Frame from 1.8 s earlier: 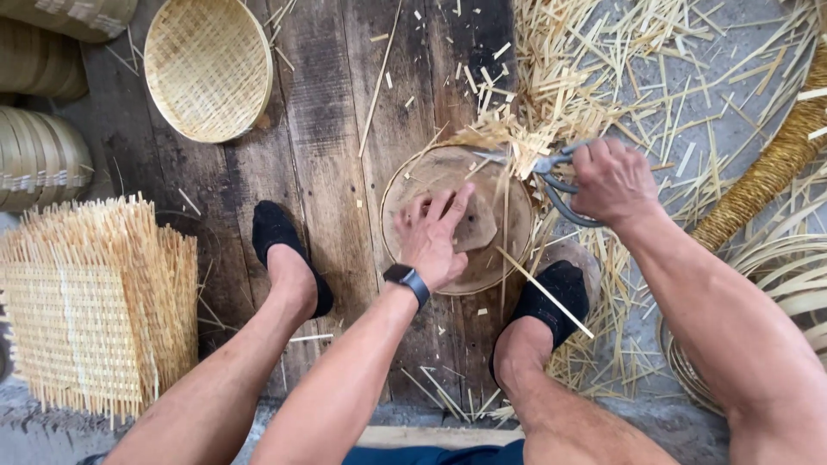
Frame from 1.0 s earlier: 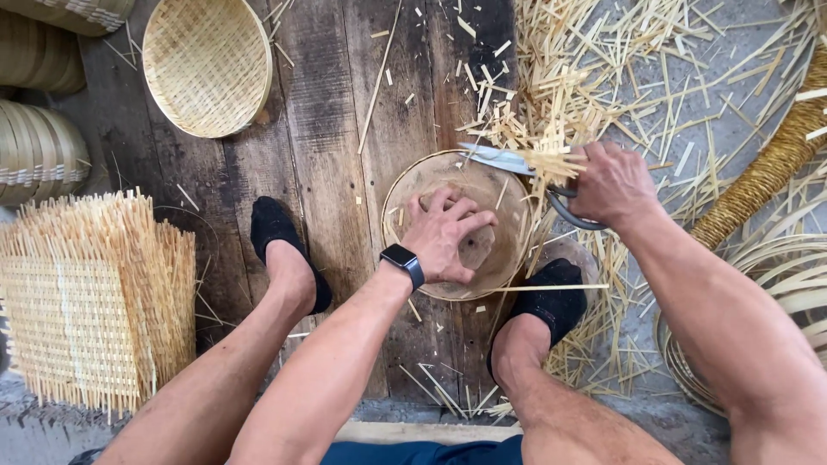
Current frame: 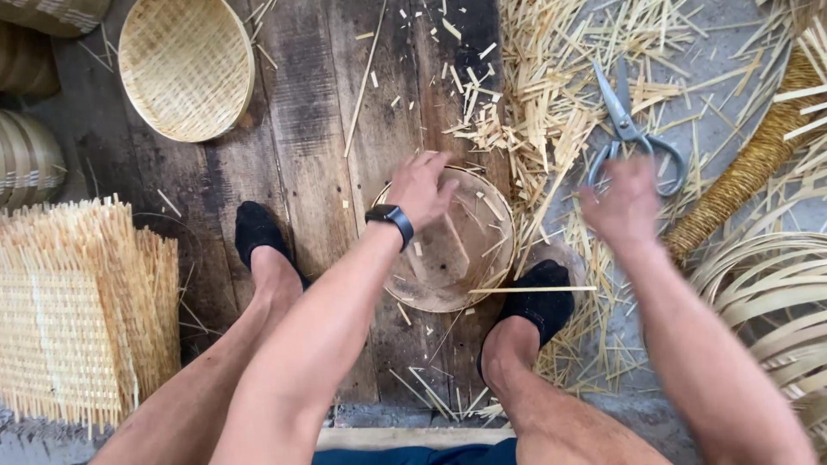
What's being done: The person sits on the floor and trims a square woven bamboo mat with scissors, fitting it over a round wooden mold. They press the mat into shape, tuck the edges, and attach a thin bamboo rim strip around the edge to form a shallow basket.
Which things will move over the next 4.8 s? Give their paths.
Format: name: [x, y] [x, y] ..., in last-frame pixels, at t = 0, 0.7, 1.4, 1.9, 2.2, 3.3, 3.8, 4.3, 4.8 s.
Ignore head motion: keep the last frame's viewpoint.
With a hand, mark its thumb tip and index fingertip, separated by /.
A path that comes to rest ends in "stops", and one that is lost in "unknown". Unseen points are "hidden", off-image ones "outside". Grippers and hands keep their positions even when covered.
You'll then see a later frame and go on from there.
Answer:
round wooden mold: [442, 239] [436, 241] [445, 251] [451, 242] [443, 216] [469, 238] [468, 228] [478, 257] [442, 218]
shallow round woven basket: [442, 240] [436, 242] [445, 253] [451, 244] [442, 219] [435, 231] [318, 220] [419, 218] [350, 163]
left hand: [457, 181]/[444, 148] [400, 158]/[399, 166] [380, 265]/[371, 269] [385, 262]/[383, 263] [414, 278]/[415, 272] [389, 258]/[391, 201] [194, 191]/[227, 181] [354, 153]/[335, 131] [363, 245]/[375, 223]
right hand: [577, 197]/[604, 178] [498, 249]/[528, 223] [507, 263]/[527, 261] [523, 250]/[526, 238] [509, 246]/[516, 243] [473, 251]/[489, 220] [531, 244]/[498, 233] [507, 280]/[504, 260] [512, 275]/[509, 263]

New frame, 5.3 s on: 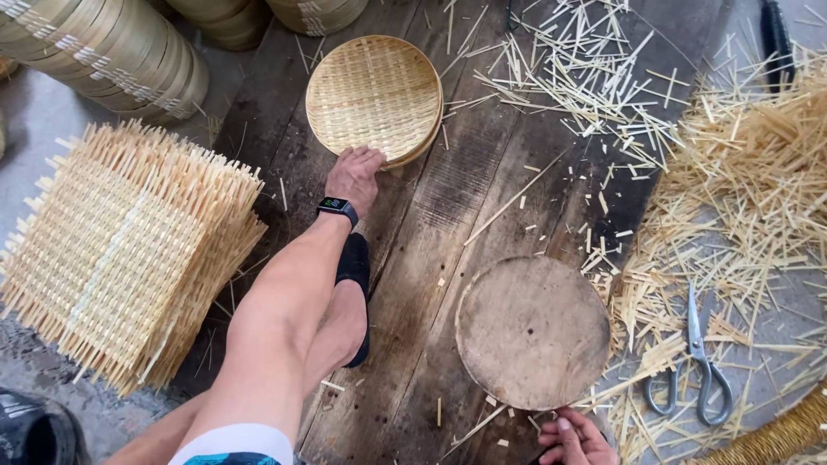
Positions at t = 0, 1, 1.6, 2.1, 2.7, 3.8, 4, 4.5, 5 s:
shallow round woven basket: [373, 99] [354, 114] [354, 114] [395, 102] [398, 89] [391, 105] stops
woven bamboo mat: [103, 256] [132, 244] [154, 231] [142, 269] [142, 269] [128, 162] [57, 94] [541, 308] [535, 312]
left hand: [367, 169]/[382, 155] [187, 313]/[134, 271] [182, 252]/[150, 231] [338, 108]/[328, 122] [340, 91]/[335, 88] [113, 198]/[115, 209] outside [503, 374]/[521, 349] [470, 289]/[457, 266]
right hand: [564, 423]/[560, 412] [577, 393]/[573, 386] [593, 399]/[591, 388] [489, 126]/[497, 125] [469, 96]/[468, 90] unknown

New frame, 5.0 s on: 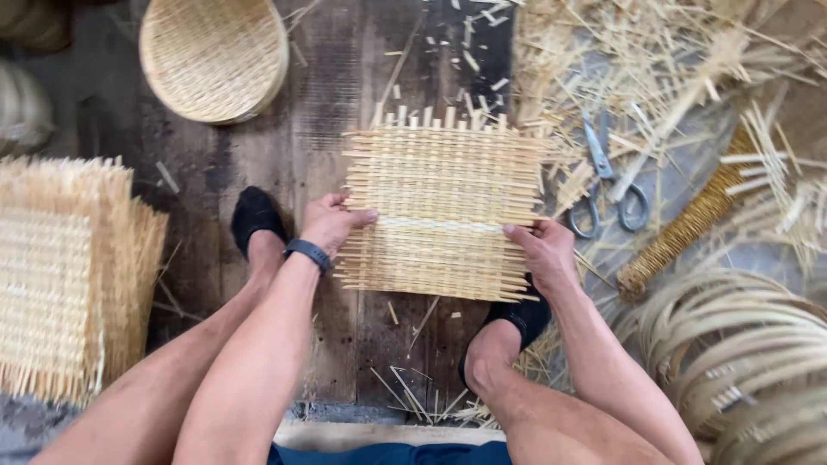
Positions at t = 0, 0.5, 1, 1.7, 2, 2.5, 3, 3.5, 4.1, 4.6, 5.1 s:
woven bamboo mat: [443, 209] [423, 193] [422, 200] [422, 200] [422, 200] [422, 200] [422, 200] [422, 200] [422, 200] [422, 200] [422, 175]
thin bamboo rim hoop: hidden outside outside [481, 369] [481, 371] [440, 171] [419, 183] [417, 195] [422, 194] [424, 196] [421, 179]
left hand: [374, 214]/[358, 197] [365, 197]/[336, 174] [409, 121]/[410, 112] [387, 158]/[432, 233] [397, 172]/[404, 254] [291, 134]/[324, 157] [309, 136]/[326, 159] [346, 192]/[343, 187] [354, 201]/[347, 192] [356, 205]/[348, 199] [420, 132]/[418, 115]
right hand: [508, 227]/[511, 219] outside outside [426, 252]/[437, 230] [425, 247]/[438, 254] [606, 170]/[558, 200] [542, 181]/[521, 187] [489, 200]/[499, 180] [491, 197]/[500, 190] [492, 196]/[502, 190] [376, 260]/[385, 201]

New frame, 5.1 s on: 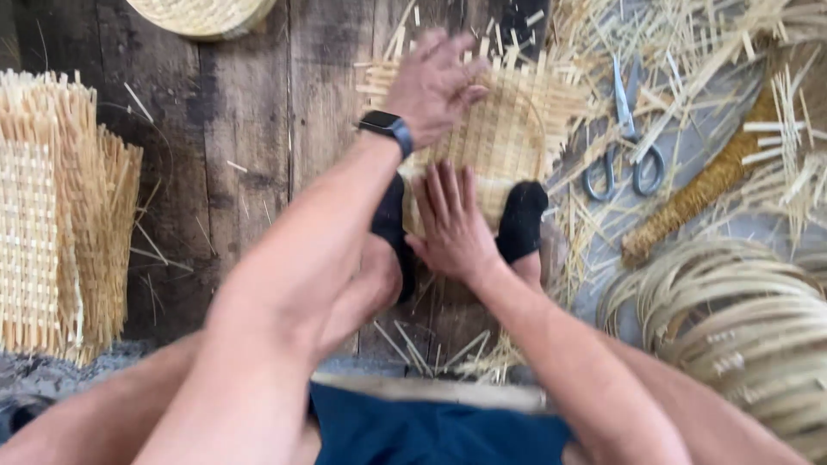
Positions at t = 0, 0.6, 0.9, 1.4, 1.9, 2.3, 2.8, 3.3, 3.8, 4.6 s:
metal scissors: [627, 134] [627, 134] [627, 134] [627, 134] [627, 134] [627, 134] [627, 134] [627, 134] [627, 134] [616, 224]
round wooden mold: hidden hidden hidden hidden hidden hidden hidden hidden [490, 158] [463, 160]
woven bamboo mat: [472, 145] [532, 66] outside [628, 2] [593, 13] [508, 51] [459, 44] [549, 195] outside [713, 109]
thin bamboo rim hoop: [468, 149] [471, 150] [466, 173] [461, 178] [456, 183] [447, 182] [442, 177] [448, 165] [490, 161] [463, 160]
left hand: [473, 90]/[469, 67] [479, 77]/[485, 72] [483, 82]/[476, 85] [477, 80]/[457, 105] [469, 90]/[462, 86] [399, 108]/[389, 117] [391, 96]/[381, 119] [423, 110]/[390, 101] [465, 236]/[504, 224] [486, 187]/[468, 110]
right hand: [407, 240]/[422, 171] [414, 224]/[420, 179] [500, 95]/[503, 71] [513, 101]/[510, 92] [536, 77]/[506, 84] [412, 97]/[431, 104] [402, 87]/[433, 105] [673, 134]/[685, 127] [601, 190]/[624, 179] [574, 240]/[596, 241]

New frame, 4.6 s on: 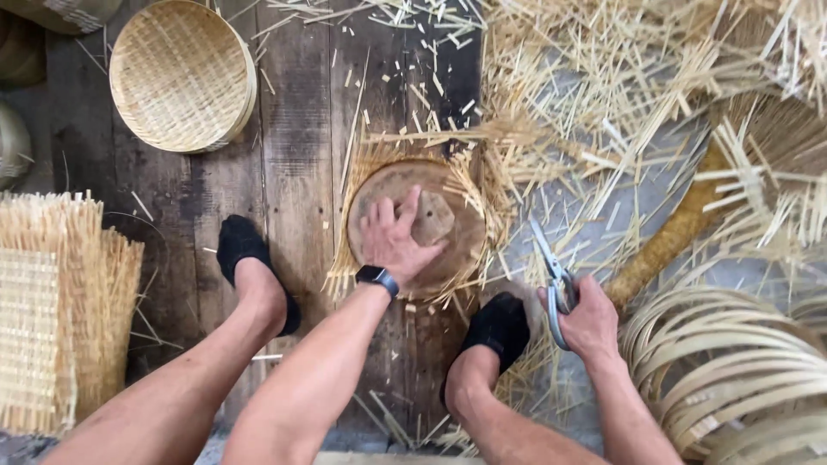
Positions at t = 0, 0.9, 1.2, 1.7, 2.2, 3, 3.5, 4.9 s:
metal scissors: [557, 276] [527, 215] [523, 218] [510, 210] [501, 201] [508, 205] [504, 209] [496, 210]
round wooden mold: [416, 226] [426, 235] [423, 240] [416, 240] [425, 242] [431, 246] [426, 251] [411, 247]
woven bamboo mat: [416, 220] [422, 234] [419, 238] [412, 237] [423, 240] [428, 245] [425, 250] [411, 247]
thin bamboo rim hoop: [416, 226] [425, 236] [423, 240] [416, 240] [425, 242] [431, 246] [426, 251] [411, 247]
left hand: [443, 247]/[413, 184] [442, 263]/[417, 199] [431, 270]/[427, 200] [463, 255]/[424, 206] [448, 288]/[446, 231] [458, 272]/[405, 201] [443, 291]/[429, 203] [446, 271]/[418, 219]
right hand: [540, 291]/[567, 291] [541, 231]/[561, 225] [539, 224]/[558, 222] [523, 221]/[547, 214] [514, 214]/[544, 203] [528, 223]/[550, 208] [536, 209]/[545, 209] [530, 225]/[537, 215]

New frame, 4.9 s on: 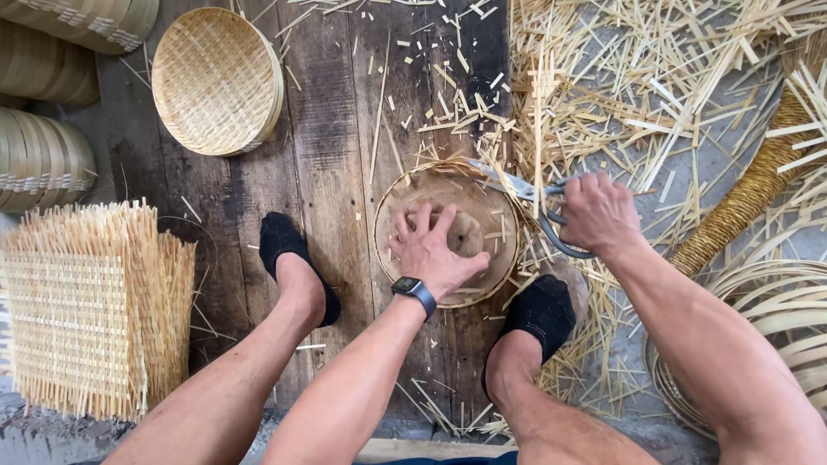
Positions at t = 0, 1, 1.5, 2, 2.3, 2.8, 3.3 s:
metal scissors: [535, 194] [535, 195] [524, 192] [538, 201] [631, 179] [623, 187] [633, 198]
left hand: [484, 259]/[453, 208] [465, 288]/[471, 228] [470, 283]/[469, 239] [452, 293]/[464, 256] [451, 294]/[464, 255] [463, 295]/[474, 256] [474, 189]/[474, 163]
right hand: [575, 208]/[582, 197] [563, 210]/[581, 195] [553, 213]/[574, 183] [578, 217]/[588, 218] [600, 208]/[619, 222] [628, 202]/[650, 205] [588, 257]/[617, 244]

